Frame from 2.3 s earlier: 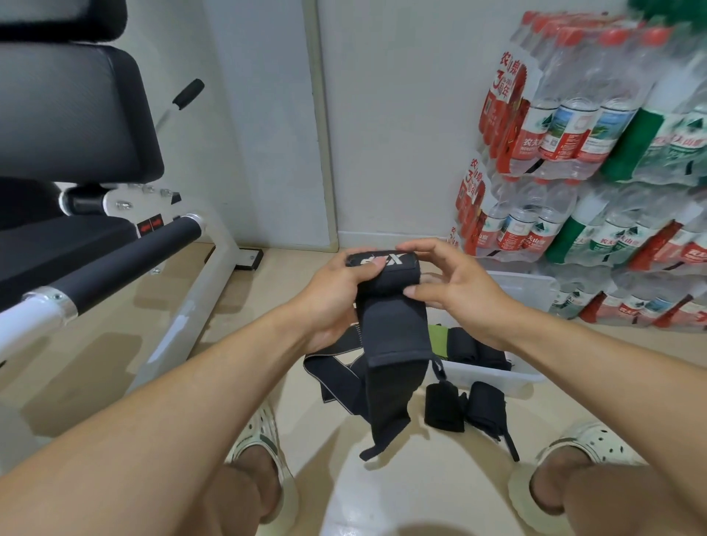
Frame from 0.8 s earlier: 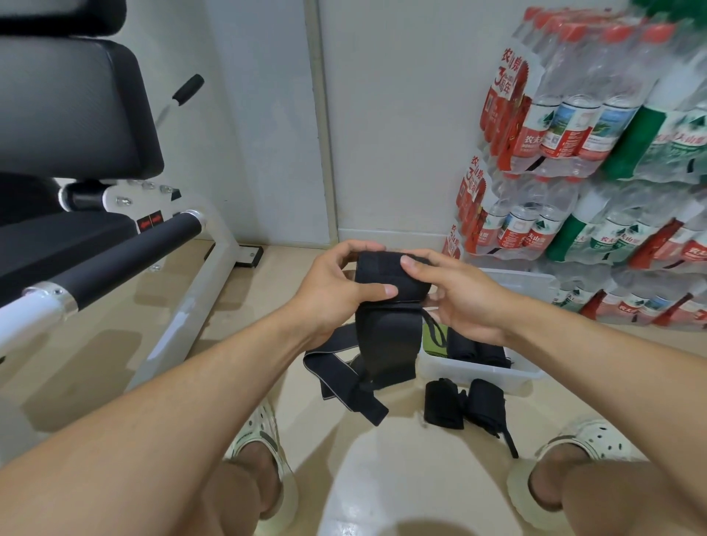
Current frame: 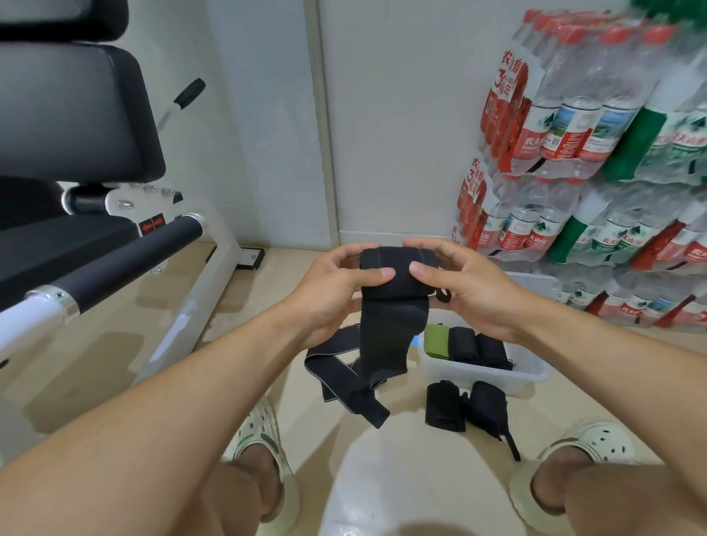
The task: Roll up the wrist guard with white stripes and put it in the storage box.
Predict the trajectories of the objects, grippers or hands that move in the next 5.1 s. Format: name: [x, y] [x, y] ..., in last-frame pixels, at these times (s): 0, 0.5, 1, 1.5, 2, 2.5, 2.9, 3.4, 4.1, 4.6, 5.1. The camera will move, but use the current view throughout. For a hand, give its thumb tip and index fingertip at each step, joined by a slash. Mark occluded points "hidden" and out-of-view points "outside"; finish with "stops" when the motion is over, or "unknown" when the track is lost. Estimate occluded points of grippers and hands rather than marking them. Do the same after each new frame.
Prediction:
plain black wrist wrap: [395, 290] [395, 290] [393, 299] [391, 294] [394, 296] [391, 291] [389, 292] [391, 278] [395, 286] [400, 284] [446, 288]
left hand: [392, 274]/[386, 251] [389, 294]/[385, 252] [391, 275]/[391, 263] [391, 304]/[382, 252] [391, 264]/[388, 266] [393, 288]/[382, 251] [389, 273]/[381, 260] [390, 289]/[377, 249] [393, 276]/[394, 277] [408, 307]/[386, 270] [470, 299]/[423, 287]
right hand: [413, 269]/[403, 245] [410, 286]/[405, 249] [401, 297]/[404, 244] [407, 267]/[393, 264] [402, 294]/[404, 257] [407, 270]/[394, 256] [398, 290]/[402, 241] [407, 267]/[398, 245] [408, 286]/[400, 250] [406, 291]/[401, 269] [445, 281]/[440, 281]

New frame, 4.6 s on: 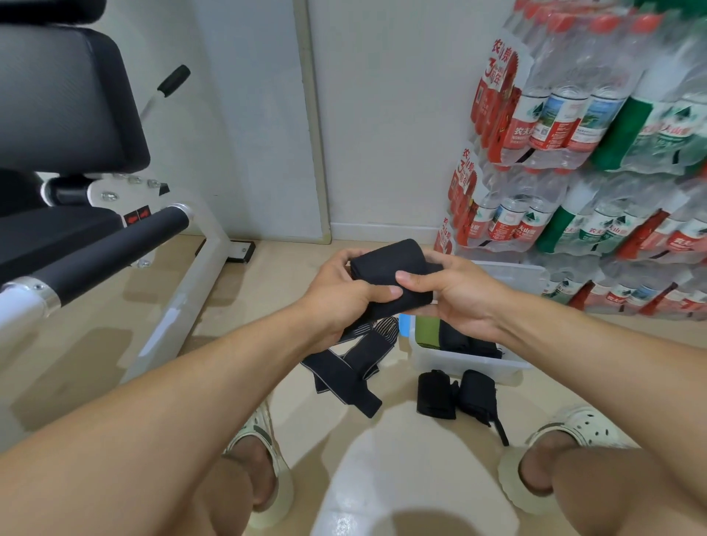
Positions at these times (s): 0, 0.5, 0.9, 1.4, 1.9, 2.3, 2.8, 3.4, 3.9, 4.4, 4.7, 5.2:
plain black wrist wrap: [390, 274] [438, 278] [502, 305] [523, 398] [509, 399] [501, 400] stops
black wrist guard with white stripes: [328, 370] [328, 370] [328, 370] [328, 370] [328, 370] [328, 370] [328, 370] [315, 341] [317, 329] [342, 366] [397, 382] [454, 323]
black wrist guard with white stripes: [367, 353] [367, 353] [367, 353] [367, 353] [367, 353] [367, 353] [367, 353] [367, 353] [354, 337] [314, 353] [367, 383] [390, 335]
left hand: [398, 297]/[377, 260] [459, 288]/[413, 277] [520, 335]/[472, 309] [480, 366]/[467, 327] [440, 378]/[431, 349] [428, 382]/[418, 354] [379, 365]/[369, 337] [323, 348]/[317, 329] [320, 354]/[317, 336] [341, 345]/[341, 299] [402, 320]/[403, 295] [395, 259]/[396, 274]
right hand: [396, 280]/[391, 259] [434, 271]/[430, 271] [488, 309]/[487, 312] [510, 393]/[526, 401] [504, 393]/[515, 400] [502, 388]/[520, 399] [466, 370]/[455, 368] [353, 384]/[355, 365] [356, 402]/[351, 389] [370, 343]/[361, 329] [398, 311]/[402, 296] [419, 279]/[402, 271]

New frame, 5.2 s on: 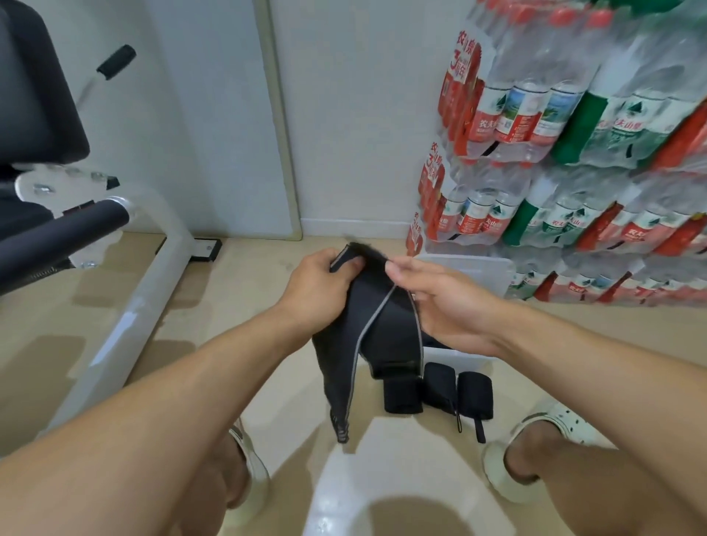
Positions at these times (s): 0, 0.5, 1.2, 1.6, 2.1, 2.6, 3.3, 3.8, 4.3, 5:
black wrist guard with white stripes: [392, 326] [406, 330] [385, 318] [391, 299] [354, 287] [402, 335] [419, 299] [412, 319] [410, 341] [350, 276]
black wrist guard with white stripes: [340, 337] [345, 301] [337, 322] [354, 309] [328, 341] [298, 281] [361, 315] [363, 330] [374, 335] [436, 336]
left hand: [359, 254]/[361, 269] [332, 244]/[332, 247] [344, 264]/[332, 237] [369, 270]/[342, 231] [309, 237]/[270, 214] [286, 246]/[241, 218] [338, 258]/[333, 252] [357, 259]/[356, 266] [359, 254]/[360, 266] [337, 239]/[337, 252]
right hand: [384, 274]/[367, 266] [394, 282]/[392, 268] [401, 262]/[402, 244] [395, 258]/[414, 246] [372, 335]/[373, 342] [393, 286]/[389, 279] [419, 249]/[418, 238] [396, 258]/[400, 216] [392, 259]/[385, 264] [390, 256]/[394, 263]

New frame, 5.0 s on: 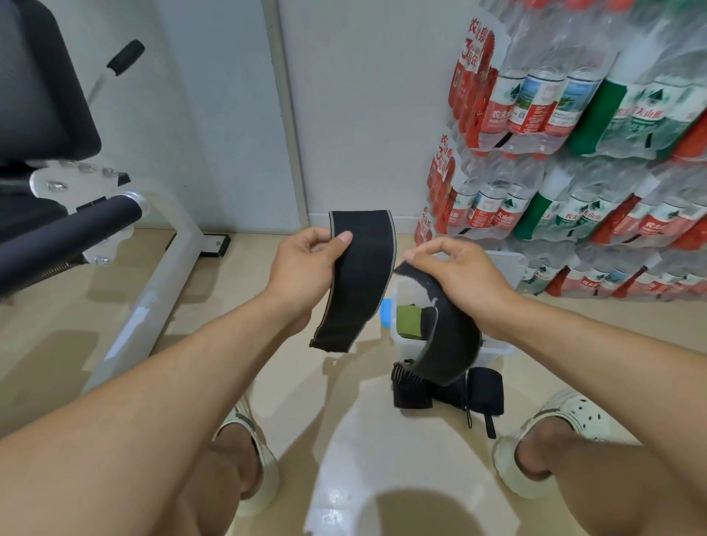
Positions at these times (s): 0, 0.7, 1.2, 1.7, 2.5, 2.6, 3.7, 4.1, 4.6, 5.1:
black wrist guard with white stripes: [360, 271] [362, 291] [365, 294] [361, 293] [352, 295] [349, 298] [379, 318] [414, 303] [418, 300] [349, 254]
black wrist guard with white stripes: [447, 332] [407, 338] [437, 359] [406, 338] [386, 343] [385, 343] [368, 363] [363, 330] [375, 321] [403, 345]
left hand: [348, 233]/[348, 246] [358, 253]/[353, 254] [369, 270]/[368, 257] [353, 272]/[361, 253] [374, 272]/[363, 239] [372, 269]/[359, 236] [382, 274]/[386, 296] [377, 259]/[385, 264] [381, 265]/[390, 256] [334, 251]/[323, 227]
right hand: [402, 251]/[406, 257] [415, 239]/[412, 245] [388, 265]/[386, 276] [397, 253]/[413, 259] [386, 268]/[393, 261] [386, 278]/[394, 265] [412, 229]/[408, 246] [415, 250]/[411, 294] [391, 241]/[385, 244] [387, 284]/[381, 277]

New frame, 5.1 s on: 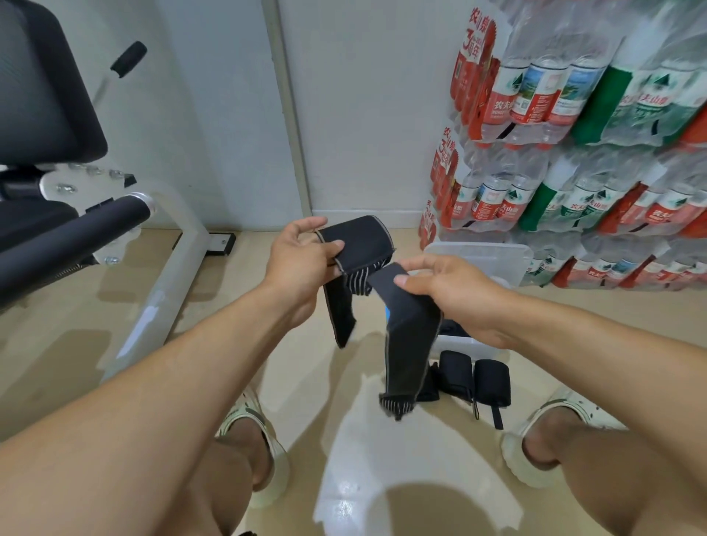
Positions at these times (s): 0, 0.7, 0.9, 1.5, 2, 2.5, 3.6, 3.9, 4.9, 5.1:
black wrist guard with white stripes: [353, 249] [344, 257] [350, 255] [367, 246] [368, 267] [380, 269] [376, 340] [396, 303] [387, 276] [383, 284]
black wrist guard with white stripes: [409, 337] [397, 340] [395, 332] [394, 324] [399, 334] [393, 346] [351, 406] [343, 405] [368, 401] [364, 402]
left hand: [339, 246]/[327, 223] [337, 246]/[304, 210] [353, 249]/[318, 207] [361, 256]/[340, 214] [385, 263]/[352, 226] [371, 246]/[335, 241] [408, 319]/[401, 235] [372, 287]/[372, 251] [383, 264]/[385, 272] [387, 263]/[390, 268]
right hand: [391, 278]/[386, 270] [386, 286]/[380, 261] [389, 267]/[391, 234] [391, 260]/[397, 245] [395, 257]/[397, 263] [392, 274]/[386, 278] [399, 282]/[386, 311] [415, 305]/[415, 320] [403, 271]/[418, 231] [393, 288]/[388, 249]

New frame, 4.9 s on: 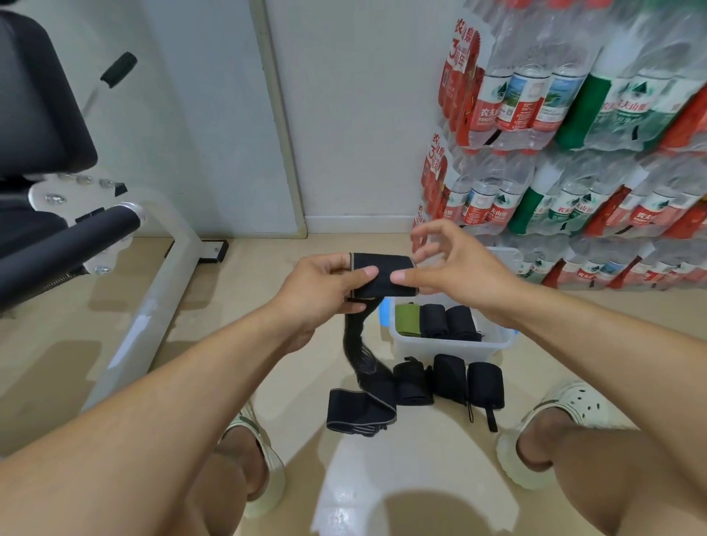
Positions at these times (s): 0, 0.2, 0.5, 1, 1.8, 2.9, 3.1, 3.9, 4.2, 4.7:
black wrist guard with white stripes: [378, 282] [373, 289] [384, 297] [393, 293] [394, 299] [393, 300] [392, 298] [394, 299] [395, 296] [391, 291]
left hand: [374, 270]/[376, 277] [377, 268]/[380, 274] [377, 256]/[349, 249] [384, 261]/[381, 260] [386, 258]/[395, 254] [381, 269]/[384, 252] [382, 265]/[386, 252] [385, 272]/[383, 252] [376, 244]/[393, 257] [380, 267]/[380, 248]
right hand: [393, 276]/[408, 236] [384, 294]/[378, 255] [385, 276]/[384, 257] [395, 264]/[386, 239] [392, 268]/[383, 245] [401, 260]/[389, 244] [399, 256]/[388, 240] [400, 268]/[394, 245] [398, 265]/[397, 243] [405, 268]/[392, 242]

